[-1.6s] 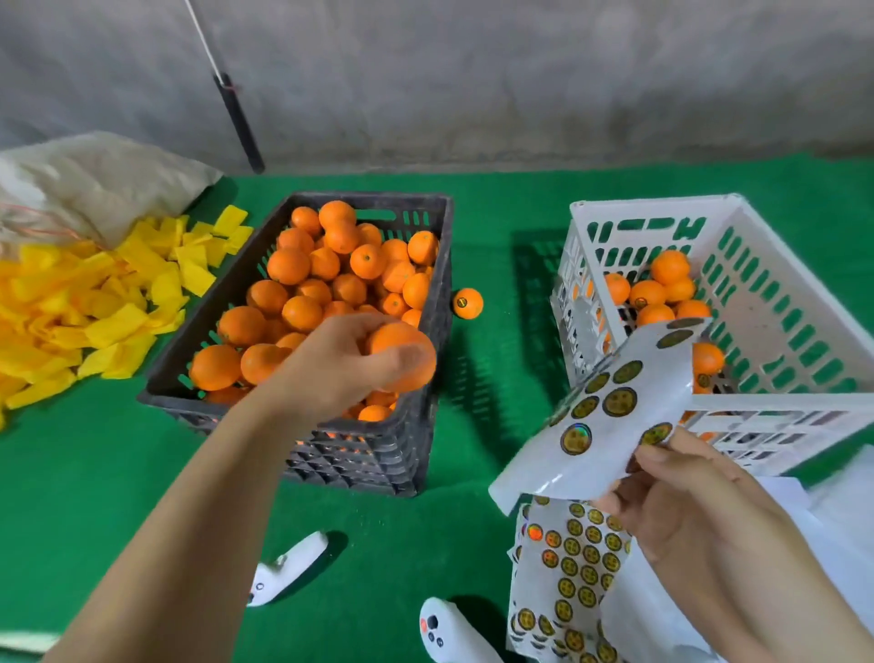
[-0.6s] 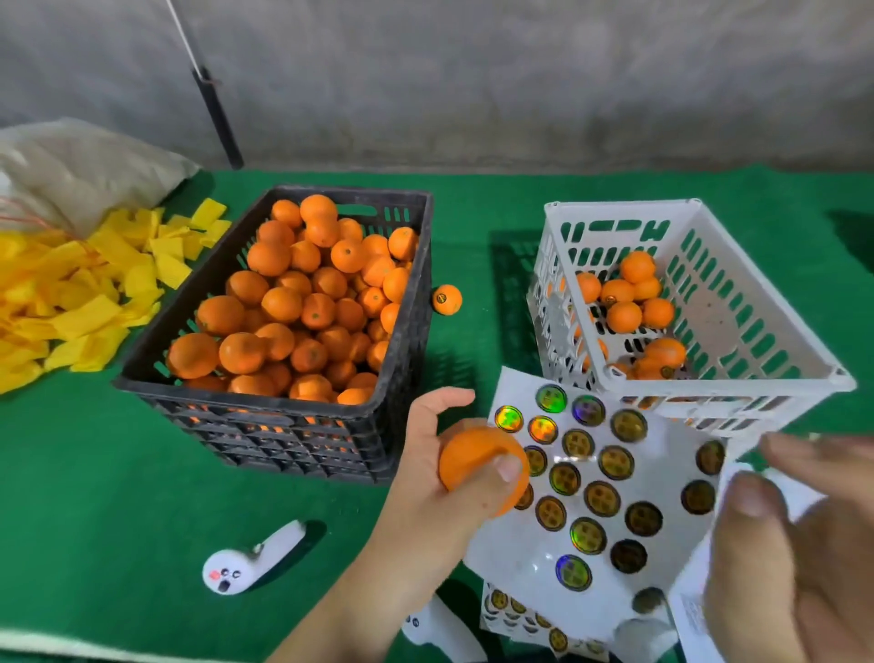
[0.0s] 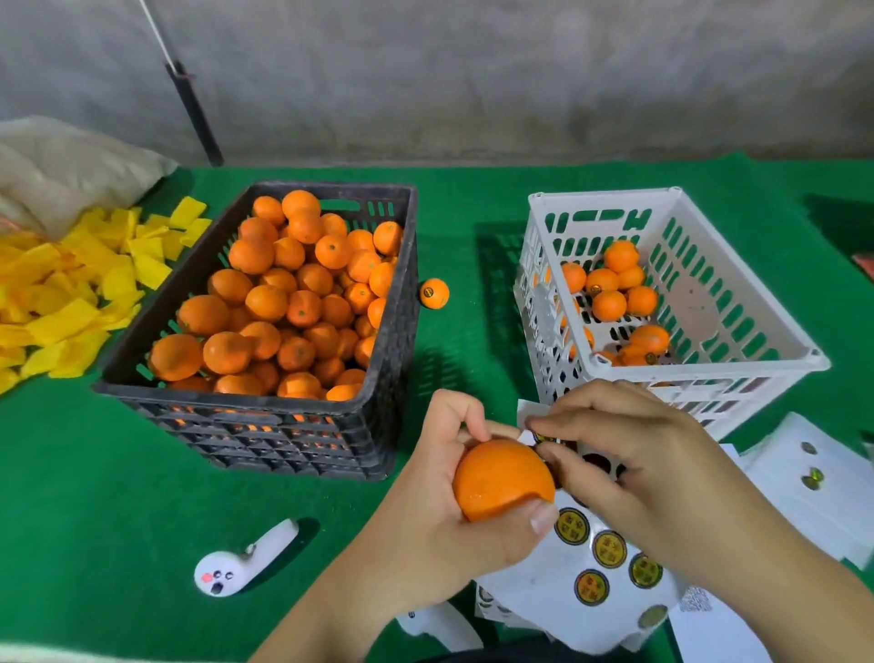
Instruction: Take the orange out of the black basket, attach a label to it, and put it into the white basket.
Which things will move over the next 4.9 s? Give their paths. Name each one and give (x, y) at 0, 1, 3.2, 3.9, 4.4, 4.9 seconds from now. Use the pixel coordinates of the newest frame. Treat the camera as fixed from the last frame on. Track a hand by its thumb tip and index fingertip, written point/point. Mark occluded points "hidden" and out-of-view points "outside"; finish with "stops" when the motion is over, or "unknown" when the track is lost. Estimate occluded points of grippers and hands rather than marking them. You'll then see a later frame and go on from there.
sticker sheet: (594, 547) (583, 522) (528, 403) (526, 449) (523, 543) (569, 548)
orange: hidden hidden (339, 318) (453, 420) (484, 461) (498, 471)
left hand: (544, 505)/(491, 432) (554, 475)/(536, 402) (369, 320)/(343, 309) (482, 446)/(455, 399) (527, 491)/(475, 417) (537, 507)/(491, 415)
right hand: (550, 448)/(531, 425) (592, 421)/(575, 405) (591, 406)/(567, 377) (585, 407)/(602, 357) (552, 448)/(533, 425) (560, 443)/(548, 415)

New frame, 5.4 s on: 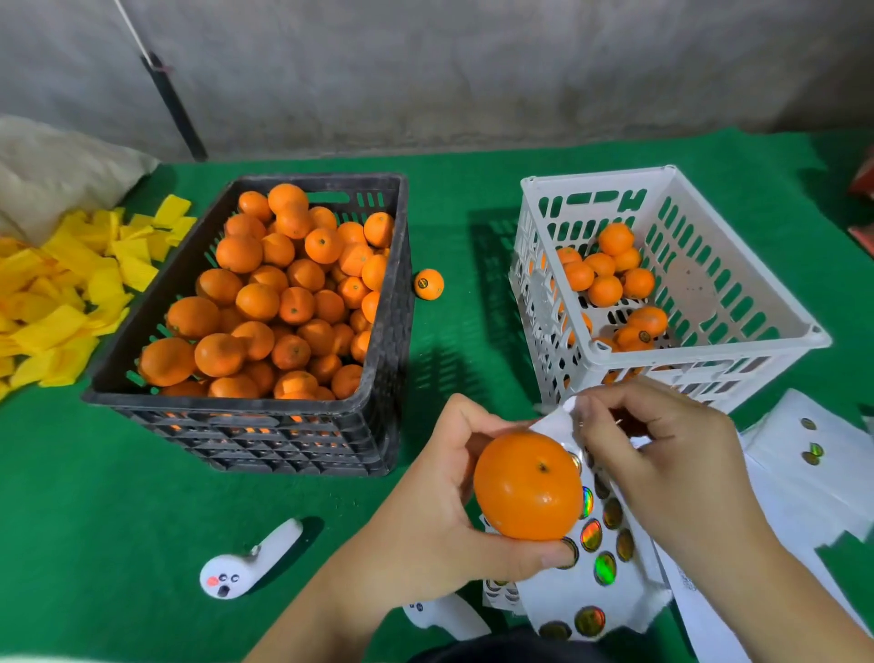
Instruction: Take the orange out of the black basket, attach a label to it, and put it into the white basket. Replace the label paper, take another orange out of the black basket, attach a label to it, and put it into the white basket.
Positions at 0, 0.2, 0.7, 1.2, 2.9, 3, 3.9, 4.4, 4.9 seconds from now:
sticker sheet: (594, 533) (585, 474) (574, 497) (576, 537) (522, 503) (521, 508) (605, 462) (603, 425) (591, 435)
orange: (527, 485) (526, 469) (515, 448) (531, 449) (589, 312) stops
orange: hidden hidden hidden hidden hidden (345, 361) (502, 464) (475, 522) (480, 505)
round holographic sticker: (578, 414) (612, 393) (606, 394) (560, 422) hidden hidden hidden hidden hidden
left hand: (565, 535)/(512, 423) (565, 518)/(511, 421) (557, 498)/(507, 423) (564, 484)/(539, 431) unknown
right hand: (589, 406)/(576, 421) (631, 387)/(609, 388) (625, 411)/(612, 385) (522, 504)/(528, 402) (560, 504)/(576, 454) (538, 500)/(575, 466) (626, 425)/(661, 418) (719, 407)/(701, 412) (747, 421)/(684, 392)

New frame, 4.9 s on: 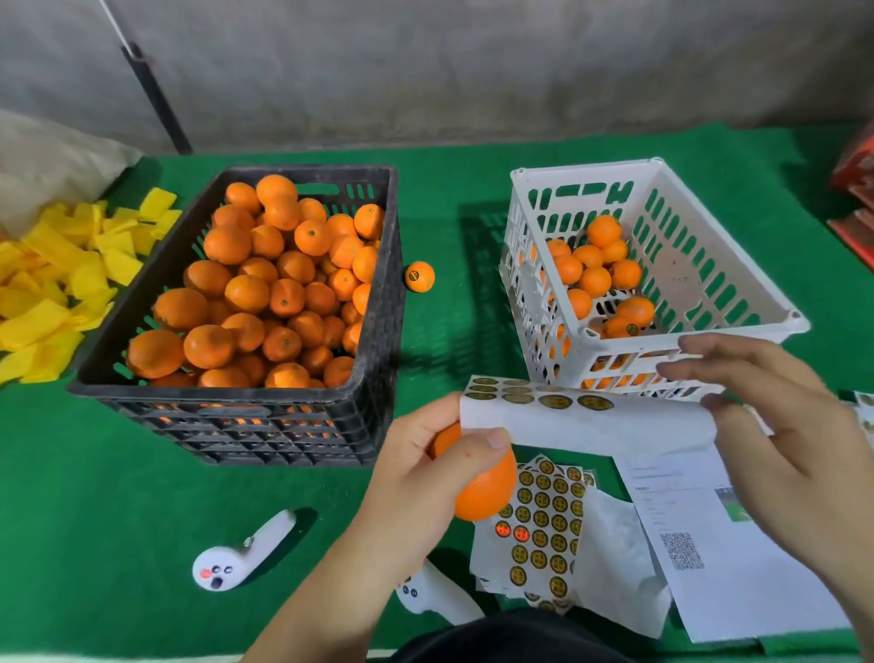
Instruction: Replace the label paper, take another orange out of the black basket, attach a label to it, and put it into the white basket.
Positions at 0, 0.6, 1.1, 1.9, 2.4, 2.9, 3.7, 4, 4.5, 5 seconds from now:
sticker sheet: (580, 414) (501, 410) (494, 404) (505, 334) (511, 331) (511, 336) (533, 342) (546, 383) (568, 451) (562, 508)
orange: (474, 472) (481, 482) (489, 468) (591, 338) (574, 239) stops
orange: hidden hidden hidden hidden hidden (291, 381) (415, 370) (458, 403) (506, 465) (498, 450)
round holographic sticker: hidden (549, 447) (524, 436) hidden hidden hidden hidden hidden hidden hidden
round holographic sticker: hidden hidden hidden hidden hidden hidden hidden hidden (556, 391) (514, 437)
left hand: (502, 432)/(516, 409) (537, 472)/(494, 495) (501, 409)/(509, 409) (462, 381)/(479, 358) (461, 371)/(495, 341) (283, 383)/(326, 360) (437, 360)/(468, 337) (497, 436)/(462, 357) (548, 508)/(512, 384) (540, 494)/(517, 388)
right hand: (730, 397)/(670, 371) (529, 476)/(524, 453) (535, 460)/(523, 447) (582, 372)/(612, 298) (554, 352)/(531, 345) (545, 371)/(529, 334) (574, 376)/(557, 337) (606, 371)/(661, 318) (570, 404)/(561, 412) (546, 462)/(515, 424)

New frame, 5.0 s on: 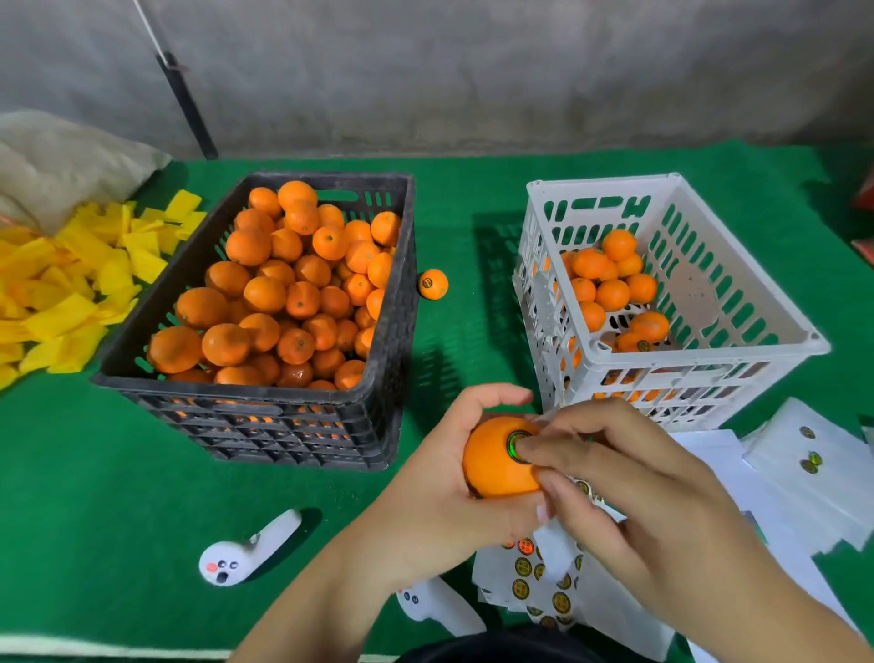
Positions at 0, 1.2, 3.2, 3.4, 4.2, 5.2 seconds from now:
sticker sheet: (567, 519) (540, 441) hidden (516, 402) (554, 376) (491, 342)
orange: (504, 458) (609, 290) stops
orange: hidden hidden hidden (449, 402) (520, 450) (681, 281)
left hand: (545, 504)/(525, 397) (472, 416)/(465, 326) unknown
right hand: (551, 472)/(521, 433) (566, 374)/(532, 362) unknown

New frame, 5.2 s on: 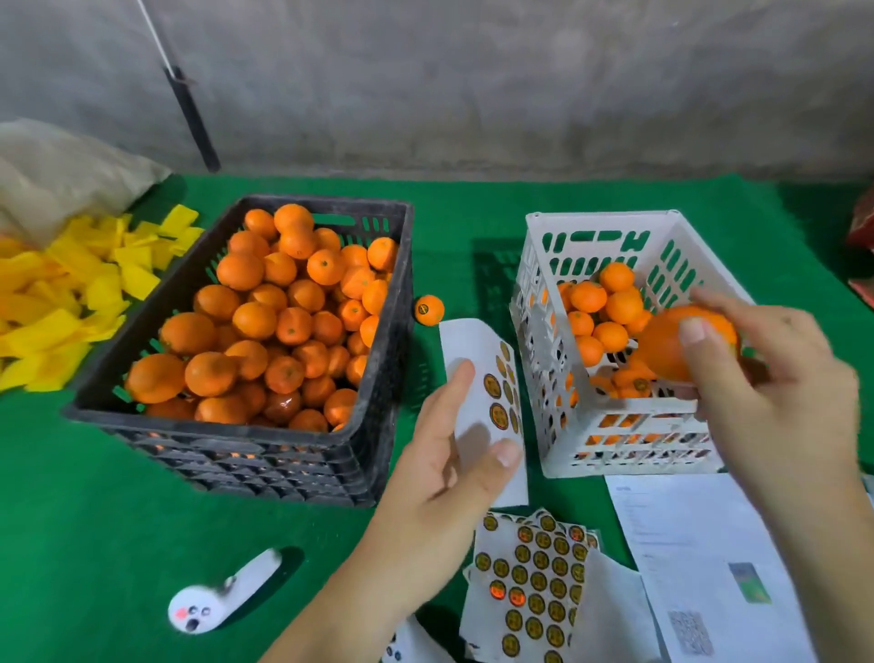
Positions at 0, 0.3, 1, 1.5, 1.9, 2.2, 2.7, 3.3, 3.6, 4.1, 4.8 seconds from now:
sticker sheet: (485, 403) (507, 412) (509, 409) (531, 410) (537, 400) (505, 444) (557, 567) (593, 589) (599, 588) (594, 577) (521, 501)
orange: (687, 344) (616, 327) hidden hidden hidden hidden hidden hidden hidden hidden hidden
orange: hidden hidden hidden (341, 302) (469, 512) (499, 580) (514, 641) (522, 637) (519, 632) (509, 566) (660, 326)
round holographic sticker: hidden hidden hidden hidden hidden hidden hidden hidden (596, 447) (525, 518) hidden
left hand: (524, 456)/(477, 360) (466, 404)/(481, 363) (299, 354)/(320, 316) (365, 300)/(339, 287) (467, 548)/(485, 452) (495, 649)/(498, 503) (520, 554)/(525, 565) (553, 585)/(539, 545) (534, 603)/(512, 568) (528, 623)/(511, 502) (465, 506)/(439, 484)
right hand: (694, 313)/(701, 273) (577, 406)/(520, 395) (547, 427)/(531, 396) (568, 433)/(549, 404) (548, 435)/(565, 397) (516, 495)/(513, 441) (544, 531)/(537, 522) (576, 498)/(560, 521) (617, 445)/(595, 455) (547, 597)/(523, 506) (615, 377)/(686, 288)

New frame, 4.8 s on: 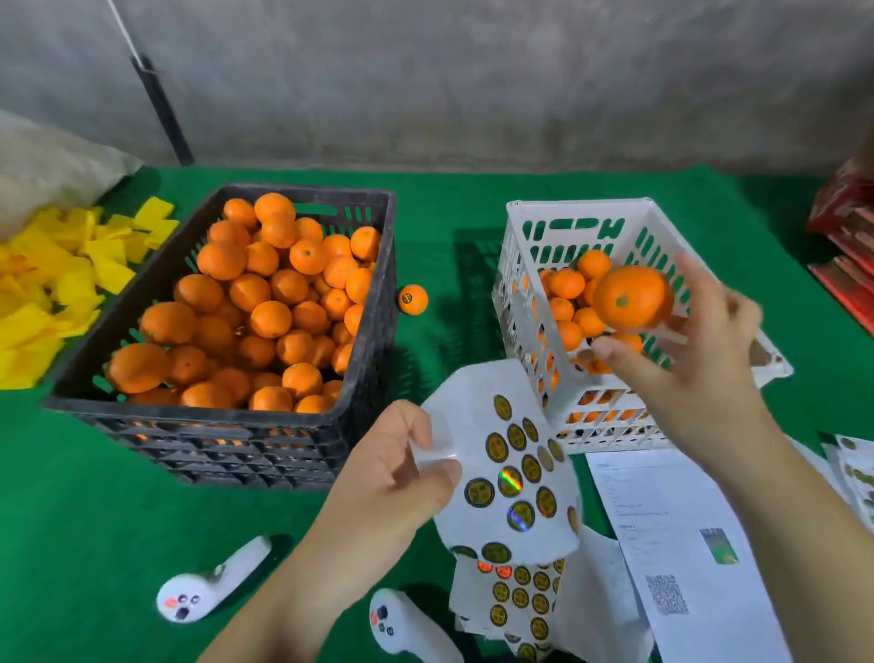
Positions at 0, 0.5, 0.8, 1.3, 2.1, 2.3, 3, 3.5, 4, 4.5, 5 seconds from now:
sticker sheet: (505, 465) (485, 406) (479, 402) (490, 400) (533, 403) (522, 415) (554, 543) (545, 529) (531, 589) (532, 500) (479, 472)
orange: hidden hidden hidden (319, 409) (399, 398) (410, 424) (434, 478) (467, 470) (529, 417) (646, 318) hidden
round holographic sticker: hidden hidden hidden hidden hidden hidden (558, 406) (470, 428) hidden hidden hidden
left hand: (452, 471)/(427, 453) (381, 349)/(364, 366) (357, 329)/(356, 356) (323, 409)/(336, 365) (412, 366)/(461, 374) (444, 396)/(472, 384) (427, 578)/(494, 459) (493, 462)/(505, 439) (544, 507)/(531, 431) (508, 476)/(524, 444) (322, 350)/(337, 340)
right hand: (591, 347)/(655, 263) (526, 395)/(509, 370) (514, 386)/(495, 353) (526, 384)/(504, 354) (582, 393)/(569, 350) (565, 402)/(635, 334) (585, 411)/(561, 411) (489, 529)/(475, 418) (537, 503)/(546, 377) (593, 351)/(676, 254) (531, 427)/(507, 417)

